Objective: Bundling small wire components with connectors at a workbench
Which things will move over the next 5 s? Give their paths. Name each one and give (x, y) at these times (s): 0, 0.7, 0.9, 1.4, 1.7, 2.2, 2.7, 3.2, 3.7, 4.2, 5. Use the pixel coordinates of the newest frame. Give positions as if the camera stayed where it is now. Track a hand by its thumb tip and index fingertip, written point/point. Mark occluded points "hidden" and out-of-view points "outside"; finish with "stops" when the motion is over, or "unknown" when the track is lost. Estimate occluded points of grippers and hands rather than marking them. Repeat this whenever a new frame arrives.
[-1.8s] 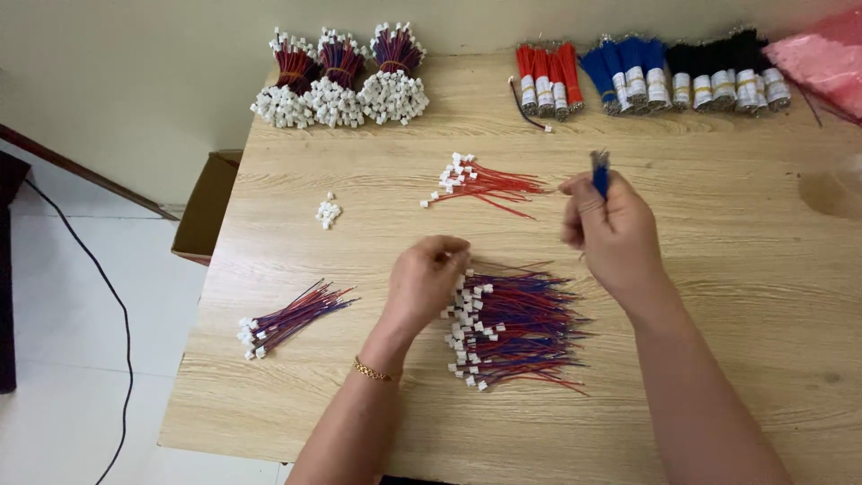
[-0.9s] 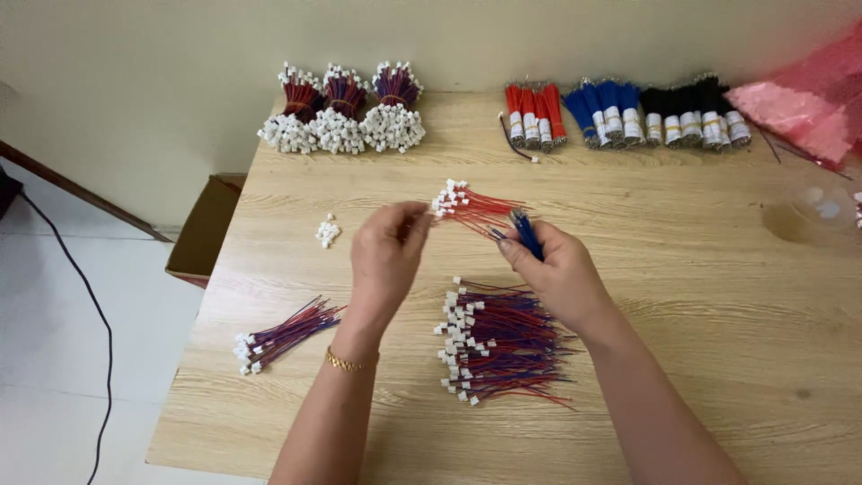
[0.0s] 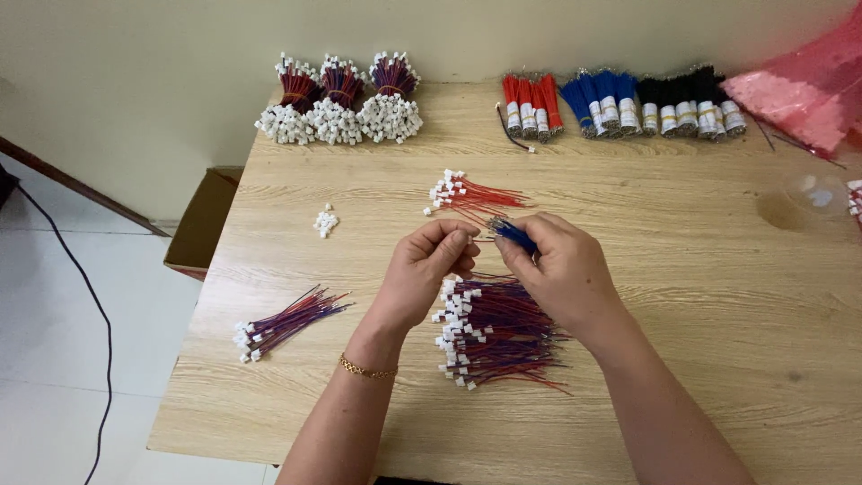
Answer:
bundle of blue wires: (513, 236) (501, 244) (502, 242) (500, 242) (497, 245) (502, 238) (552, 199) (520, 226) (523, 229) (523, 229) (532, 234)
red wire with white connector: (482, 240) (476, 246) (479, 247) (479, 248) (479, 249) (490, 263) (498, 269) (498, 269) (498, 269) (498, 269) hidden
red wire with white connector: hidden hidden hidden hidden hidden hidden hidden hidden (462, 216) (470, 212) (503, 254)
left hand: (463, 234)/(474, 234) (462, 234)/(475, 237) (466, 237)/(477, 238) (468, 238)/(477, 238) (468, 239)/(478, 241) (469, 245)/(476, 249) (436, 222)/(419, 201) (428, 214)/(426, 205) (436, 223)/(431, 217) (447, 209)/(450, 204) (488, 243)/(495, 236)
right hand: (500, 240)/(504, 232) (491, 252)/(497, 242) (493, 251)/(502, 243) (493, 250)/(500, 242) (489, 253)/(495, 249) (497, 257)/(491, 261) (545, 197)/(532, 215) (512, 230)/(515, 247) (514, 231)/(515, 247) (516, 235)/(516, 252) (511, 243)/(515, 242)

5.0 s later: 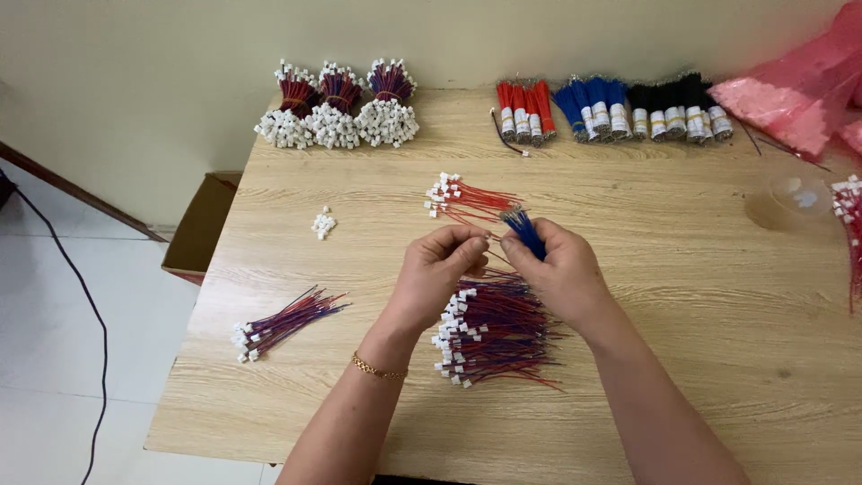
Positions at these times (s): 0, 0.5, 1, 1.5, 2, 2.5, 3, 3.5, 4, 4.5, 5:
bundle of blue wires: (524, 232) (515, 236) (510, 241) (503, 240) (560, 198) (521, 219) (503, 244) (504, 252) (521, 247) stops
red wire with white connector: hidden hidden hidden hidden hidden (462, 207) (484, 252) (487, 263) (493, 255) stops
left hand: (481, 242)/(488, 235) (470, 240)/(479, 229) (473, 242)/(480, 231) (477, 243)/(481, 238) (438, 209)/(426, 194) (430, 201)/(426, 195) (483, 249)/(480, 238) (481, 252)/(481, 250) (485, 254)/(487, 251) (474, 254)/(479, 241) (472, 253)/(476, 239)
right hand: (503, 240)/(507, 240) (499, 245)/(507, 246) (499, 247)/(508, 243) (494, 246)/(493, 244) (553, 205)/(541, 216) (516, 221)/(512, 239) (497, 248)/(496, 258) (499, 262)/(498, 272) (500, 257)/(503, 250) stops

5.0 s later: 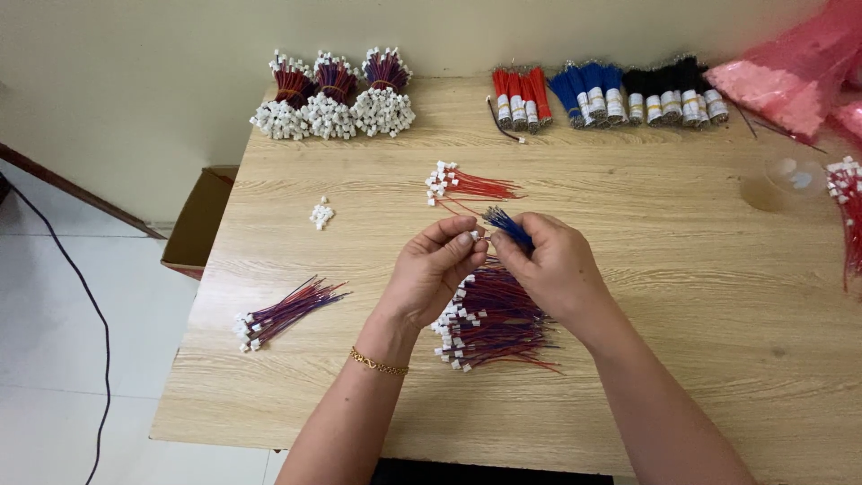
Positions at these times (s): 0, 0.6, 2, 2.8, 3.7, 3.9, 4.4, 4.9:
bundle of blue wires: (510, 229) (506, 232) (531, 219) (511, 251) (517, 279) (539, 302) (554, 351) (504, 298)
red wire with white connector: (483, 238) (484, 237) (494, 253) hidden hidden hidden hidden hidden
red wire with white connector: hidden hidden (470, 212) (519, 214) (490, 280) (503, 300) (498, 340) (468, 301)
left hand: (468, 238)/(472, 224) (472, 239)/(476, 227) (435, 199)/(433, 195) (481, 267)/(484, 257) (482, 276)/(484, 266) (491, 296)/(493, 283) (476, 329)/(487, 305) (456, 293)/(467, 274)
right hand: (497, 235)/(504, 236) (491, 237)/(501, 238) (514, 229)/(515, 231) (498, 263)/(500, 259) (501, 283)/(497, 283) (511, 306)/(511, 305) (527, 357)/(537, 354) (485, 309)/(496, 307)

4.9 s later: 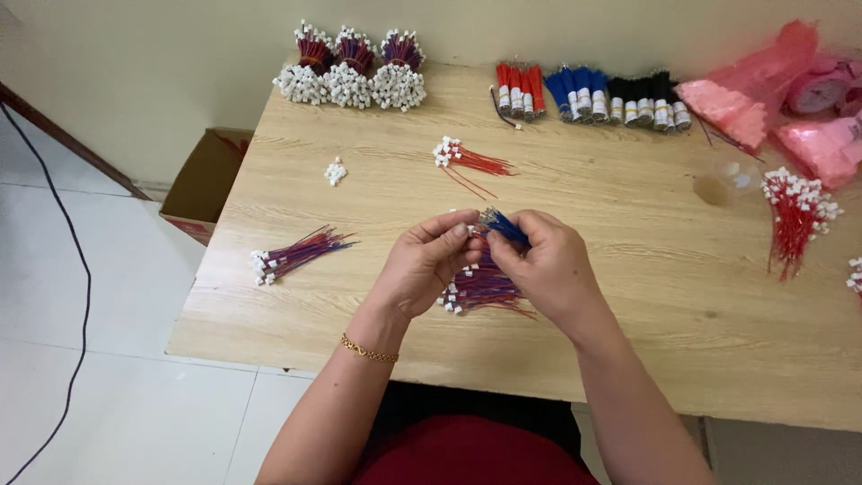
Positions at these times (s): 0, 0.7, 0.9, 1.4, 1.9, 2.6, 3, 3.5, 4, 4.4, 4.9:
bundle of blue wires: (506, 228) (484, 188) (518, 158) (533, 159) (510, 167) (520, 172) (531, 173) (518, 183) (513, 185) (508, 182) (501, 179)
red wire with white connector: (477, 230) (468, 194) (485, 204) (486, 201) hidden hidden hidden hidden hidden hidden hidden
red wire with white connector: hidden hidden hidden hidden (465, 175) (493, 179) (498, 188) (481, 188) stops
left hand: (465, 229)/(474, 216) (464, 197)/(468, 193) (457, 200)/(459, 196) (446, 165)/(433, 162) (442, 162)/(438, 151) (479, 181)/(481, 178) (479, 184)/(484, 184) (466, 190)/(467, 172) stops
right hand: (491, 235)/(499, 235) (473, 193)/(482, 191) (506, 162)/(494, 180) (529, 163)/(522, 173) (511, 172)/(503, 182) (500, 180)/(501, 179) (508, 175)/(509, 189) (495, 191)/(498, 191) (491, 188)/(492, 187) stops

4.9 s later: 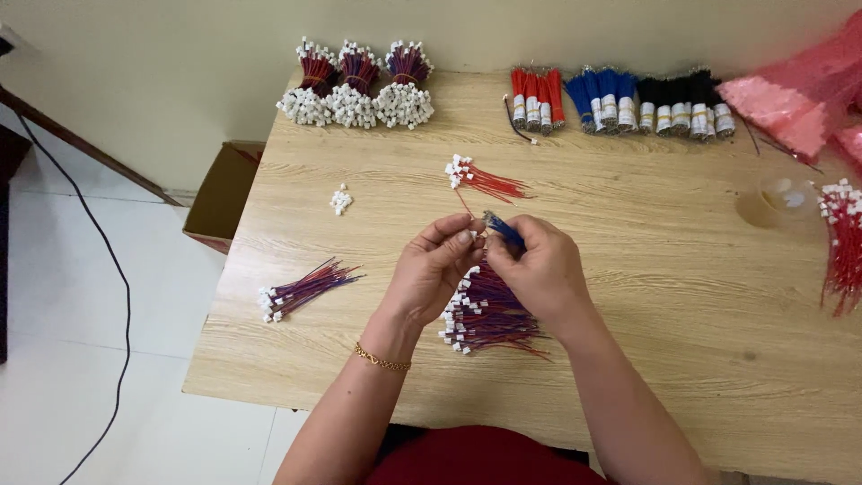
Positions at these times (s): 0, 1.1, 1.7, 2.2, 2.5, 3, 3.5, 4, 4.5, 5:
bundle of blue wires: (505, 230) (507, 226) (512, 228) (553, 188) (518, 201) (510, 209) (511, 223) (522, 225) (517, 229) (529, 229)
red wire with white connector: (480, 237) (484, 232) (489, 248) (499, 241) hidden hidden hidden hidden hidden hidden
red wire with white connector: (465, 205) (465, 205) (465, 205) (465, 205) (462, 219) (484, 212) (493, 227) (493, 235) stops
left hand: (465, 234)/(467, 218) (472, 235)/(470, 219) (472, 246)/(474, 235) (462, 192)/(444, 185) (457, 190)/(447, 190) (451, 196)/(452, 185) (476, 220)/(479, 214) (477, 230)/(484, 227) (482, 231)/(488, 229) (480, 228)/(488, 219)
right hand: (491, 237)/(498, 239) (496, 231)/(503, 234) (503, 231)/(492, 251) (550, 194)/(539, 203) (514, 206)/(513, 214) (508, 216)/(506, 222) (507, 231)/(502, 237) (503, 227)/(504, 237) (495, 233)/(500, 236) (507, 232)/(511, 238)

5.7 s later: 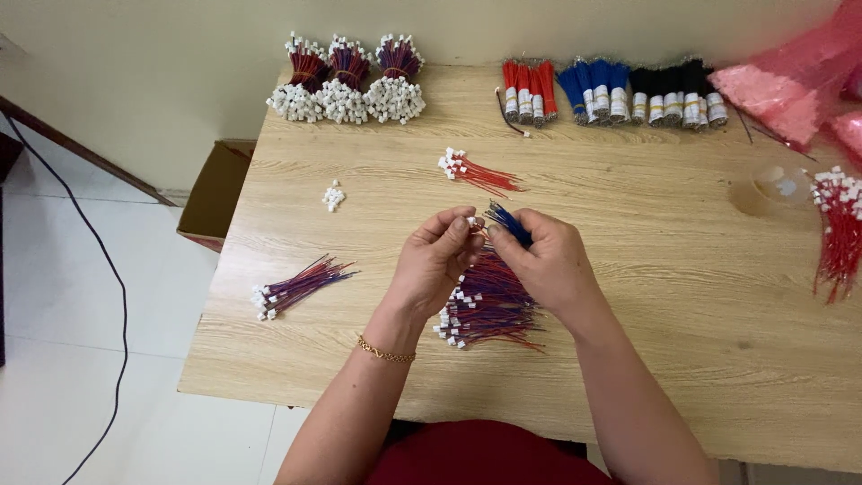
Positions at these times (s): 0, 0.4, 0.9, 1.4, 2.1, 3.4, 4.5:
bundle of blue wires: (509, 224) (507, 227) (548, 194) (555, 184) (541, 189) (497, 228) (548, 209)
red wire with white connector: hidden hidden hidden hidden (479, 171) (468, 223) (495, 240)
left hand: (462, 221)/(471, 212) (467, 226)/(474, 216) (457, 228)/(459, 221) (449, 162)/(446, 148) (442, 171)/(444, 164) (448, 215)/(457, 207) (464, 230)/(464, 228)
right hand: (491, 229)/(495, 240) (488, 233)/(493, 241) (534, 195)/(523, 205) (553, 188)/(545, 202) (528, 195)/(528, 202) (480, 225)/(482, 233) (539, 205)/(524, 231)

